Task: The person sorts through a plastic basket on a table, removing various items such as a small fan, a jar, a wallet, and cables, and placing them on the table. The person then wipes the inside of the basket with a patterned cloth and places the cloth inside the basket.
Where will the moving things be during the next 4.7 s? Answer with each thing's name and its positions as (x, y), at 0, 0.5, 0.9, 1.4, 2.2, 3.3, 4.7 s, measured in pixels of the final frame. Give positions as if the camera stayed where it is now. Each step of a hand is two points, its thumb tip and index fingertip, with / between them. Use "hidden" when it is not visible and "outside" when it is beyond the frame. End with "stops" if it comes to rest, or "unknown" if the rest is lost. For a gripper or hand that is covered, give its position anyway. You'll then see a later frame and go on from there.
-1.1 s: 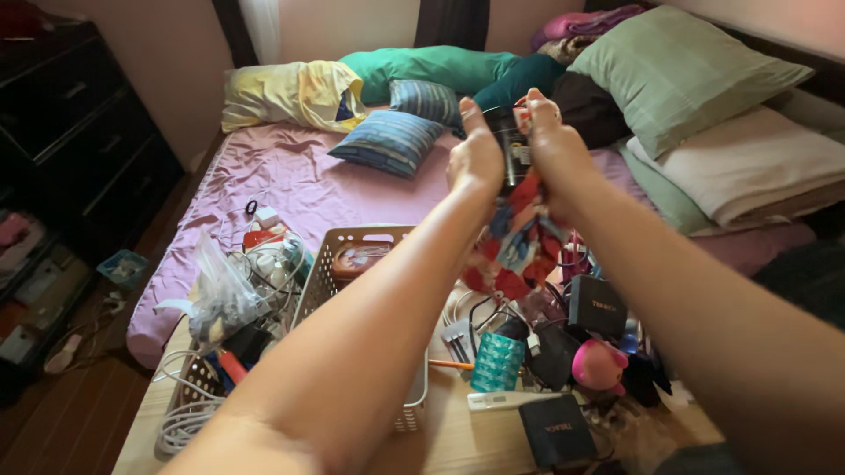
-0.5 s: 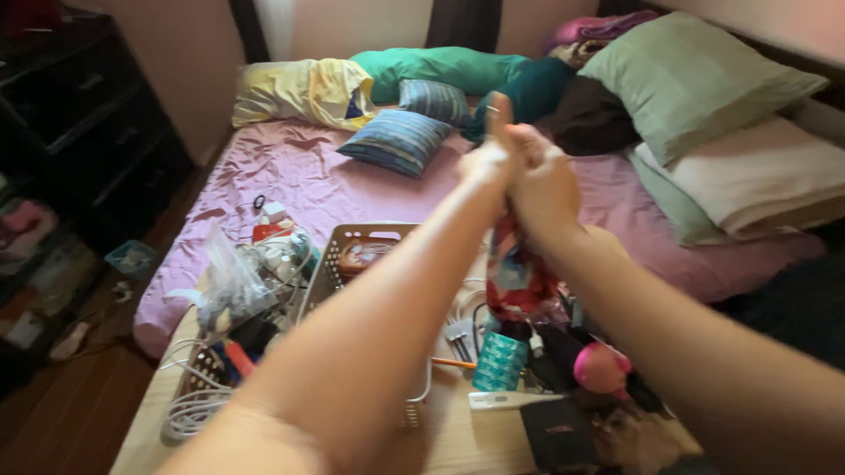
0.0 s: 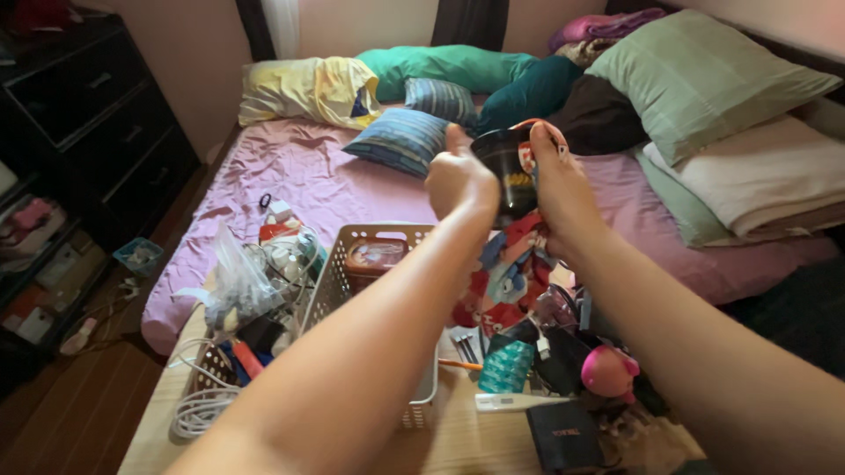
black hair wax jar: (507, 172) (493, 206) (480, 211) (428, 229) (363, 296) (351, 304) (351, 304)
red patterned cloth: (510, 270) (519, 283) (481, 290) (488, 312) (465, 330) (563, 269) (533, 256)
left hand: (465, 110)/(471, 165) (509, 157)/(497, 181) (472, 157)/(471, 176) (460, 239)/(410, 181) (369, 308)/(346, 256) (554, 262)/(523, 223) (495, 152)/(508, 195)
right hand: (545, 126)/(525, 129) (504, 164)/(485, 182) (480, 205)/(454, 209) (461, 219)/(450, 215) (399, 286)/(427, 259) (555, 190)/(549, 177) (503, 155)/(507, 146)

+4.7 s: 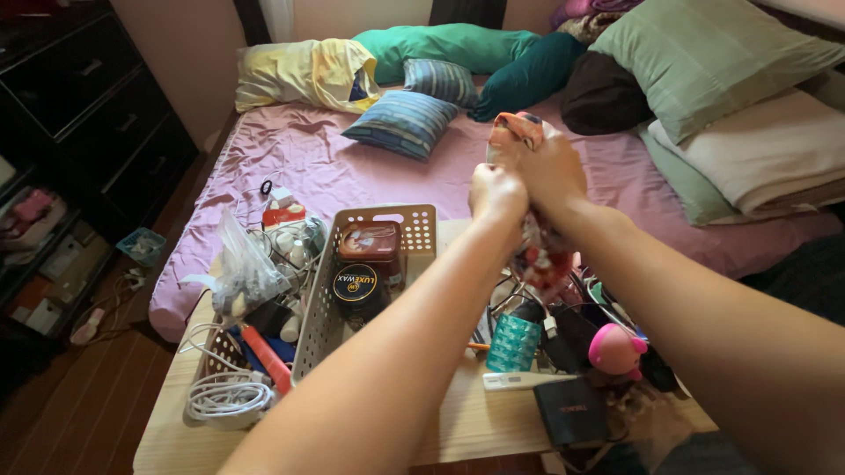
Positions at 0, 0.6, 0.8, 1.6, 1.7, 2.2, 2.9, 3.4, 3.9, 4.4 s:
red patterned cloth: (539, 237) (520, 227) (525, 235) (535, 269) (535, 274) (541, 269) (552, 259) (584, 292) (550, 242) (457, 290)
small black box: hidden (504, 195) (515, 200) (527, 212) (535, 221) (532, 234) (525, 207) (558, 199) (473, 181) (367, 216)
left hand: (499, 135)/(512, 178) (458, 157)/(487, 183) (478, 170)/(510, 193) (520, 152)/(559, 189) (515, 152)/(561, 185) (493, 191)/(507, 217) (485, 190)/(507, 221) (572, 171)/(531, 218) (496, 148)/(453, 192) (372, 169)/(375, 204)
right hand: (506, 137)/(510, 128) (496, 157)/(497, 146) (502, 142)/(486, 126) (517, 144)/(515, 137) (525, 161)/(523, 156) (496, 189)/(487, 192) (563, 188)/(555, 188) (571, 206)/(577, 201) (556, 148)/(542, 158) (416, 273)/(416, 262)

